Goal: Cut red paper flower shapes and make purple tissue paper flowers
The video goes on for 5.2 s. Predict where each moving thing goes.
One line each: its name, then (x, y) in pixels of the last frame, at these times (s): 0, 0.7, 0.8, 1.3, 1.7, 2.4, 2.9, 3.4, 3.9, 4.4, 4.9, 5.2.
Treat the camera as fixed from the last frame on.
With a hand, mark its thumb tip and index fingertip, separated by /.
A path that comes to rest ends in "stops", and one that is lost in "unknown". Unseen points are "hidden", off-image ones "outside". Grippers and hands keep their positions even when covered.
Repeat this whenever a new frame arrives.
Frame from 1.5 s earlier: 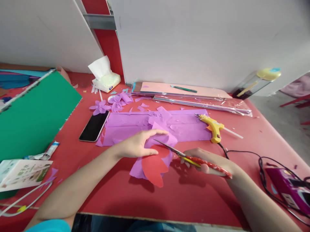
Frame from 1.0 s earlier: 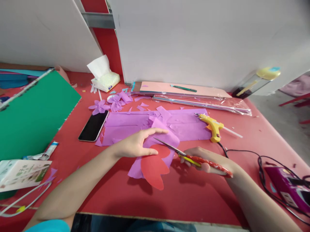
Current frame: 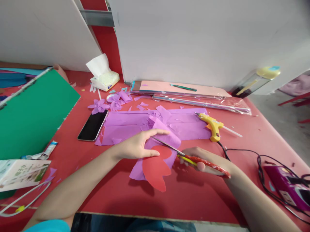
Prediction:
red paper petal template: (156, 167) (155, 166) (155, 165) (155, 165) (154, 166) (152, 159) (152, 157) (153, 161) (155, 165) (155, 167) (155, 166) (150, 155)
folded purple tissue paper piece: (140, 166) (139, 166) (139, 166) (139, 165) (138, 165) (137, 159) (136, 158) (137, 160) (138, 164) (138, 165) (138, 164) (137, 157)
left hand: (160, 154)/(169, 133) (159, 154)/(168, 132) (159, 153)/(168, 131) (158, 153)/(168, 130) (157, 153)/(167, 132) (156, 145)/(163, 132) (157, 146)/(163, 129) (157, 148)/(165, 131) (161, 152)/(168, 134) (161, 152)/(169, 134) (160, 152)/(168, 133) (154, 144)/(163, 124)
right hand: (202, 166)/(184, 168) (190, 166)/(187, 167) (189, 165)/(187, 167) (187, 166)/(188, 167) (190, 164)/(190, 168) (188, 162)/(189, 164) (192, 165)/(190, 162) (200, 165)/(185, 162) (185, 166)/(191, 164) (189, 165)/(192, 166) (191, 166)/(193, 167) (186, 165)/(194, 164)

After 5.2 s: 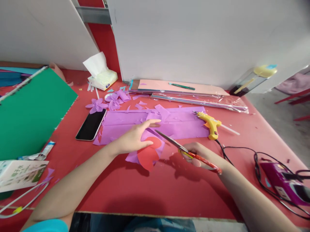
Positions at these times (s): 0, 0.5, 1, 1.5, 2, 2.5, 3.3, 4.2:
scissors with red and yellow handles: (184, 150) (191, 139) (175, 134) (179, 134) (182, 133) (182, 132) (182, 132) (173, 140)
red paper petal template: (148, 153) (151, 153) (153, 132) (153, 133) (155, 131) (156, 132) (155, 134) (150, 145)
folded purple tissue paper piece: (135, 156) (137, 157) (148, 145) (151, 144) (153, 140) (154, 142) (153, 143) (149, 155)
left hand: (153, 143)/(161, 123) (155, 141)/(161, 121) (150, 125)/(146, 114) (148, 130)/(147, 117) (149, 129)/(145, 117) (150, 130)/(148, 126) (149, 131)/(148, 129) (150, 141)/(149, 142)
right hand: (185, 163)/(193, 162) (189, 148)/(186, 152) (159, 140)/(167, 141) (163, 137)/(169, 138) (165, 135)/(172, 137) (165, 134)/(173, 136) (165, 135)/(172, 134) (161, 142)/(169, 142)

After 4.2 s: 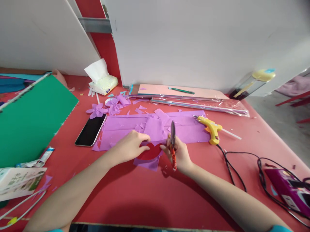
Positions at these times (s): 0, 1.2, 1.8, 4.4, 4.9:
scissors with red and yellow handles: (173, 146) (178, 138) (179, 138) hidden hidden
red paper petal template: (150, 151) (153, 144) (154, 145) (150, 115) (152, 118)
folded purple tissue paper piece: (149, 161) (150, 157) (152, 159) (156, 100) (158, 101)
left hand: (150, 147)/(149, 148) (151, 141)/(156, 143) (151, 145)/(160, 139) (149, 122)/(147, 106) (151, 124)/(148, 109)

